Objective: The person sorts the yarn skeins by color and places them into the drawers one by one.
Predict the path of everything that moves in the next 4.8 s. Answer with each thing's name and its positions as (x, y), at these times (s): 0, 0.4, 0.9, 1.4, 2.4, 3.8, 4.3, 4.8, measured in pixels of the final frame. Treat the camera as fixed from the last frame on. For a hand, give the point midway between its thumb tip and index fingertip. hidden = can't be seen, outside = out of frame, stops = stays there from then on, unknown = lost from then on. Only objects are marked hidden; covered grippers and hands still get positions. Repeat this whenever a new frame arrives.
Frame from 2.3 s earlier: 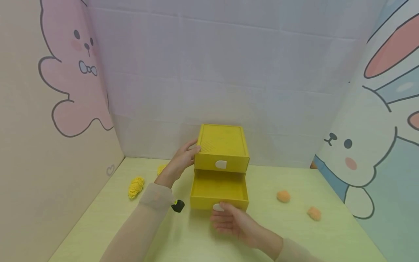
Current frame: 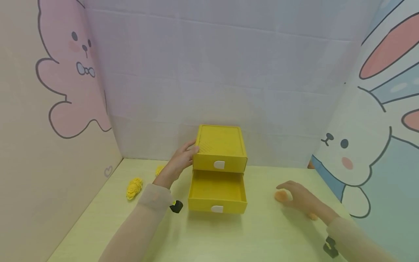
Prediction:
small orange yarn skein: (281, 196) (280, 196) (280, 196) (273, 190) (220, 179) (199, 187) stops
right hand: (279, 195) (278, 194) (278, 197) (271, 191) (219, 183) (196, 189) (206, 186) (238, 183)

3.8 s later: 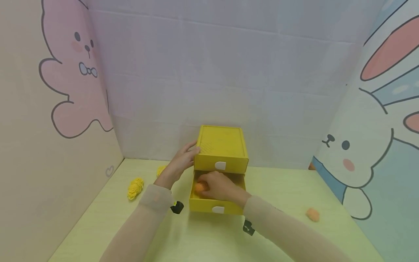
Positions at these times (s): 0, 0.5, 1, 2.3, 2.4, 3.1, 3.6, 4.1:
small orange yarn skein: (313, 215) (313, 215) (313, 215) (313, 215) (313, 214) (310, 214) (294, 198) (265, 189)
right hand: (198, 189) (208, 187) (240, 184) (310, 210) (309, 211) (305, 212) (290, 198) (260, 188)

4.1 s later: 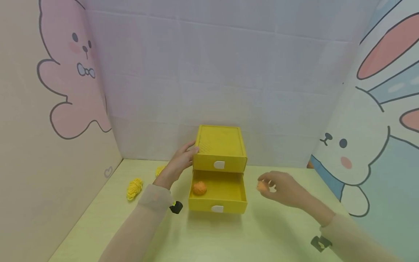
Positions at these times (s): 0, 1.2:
small orange yarn skein: (263, 187) (224, 187)
right hand: (258, 187) (222, 187)

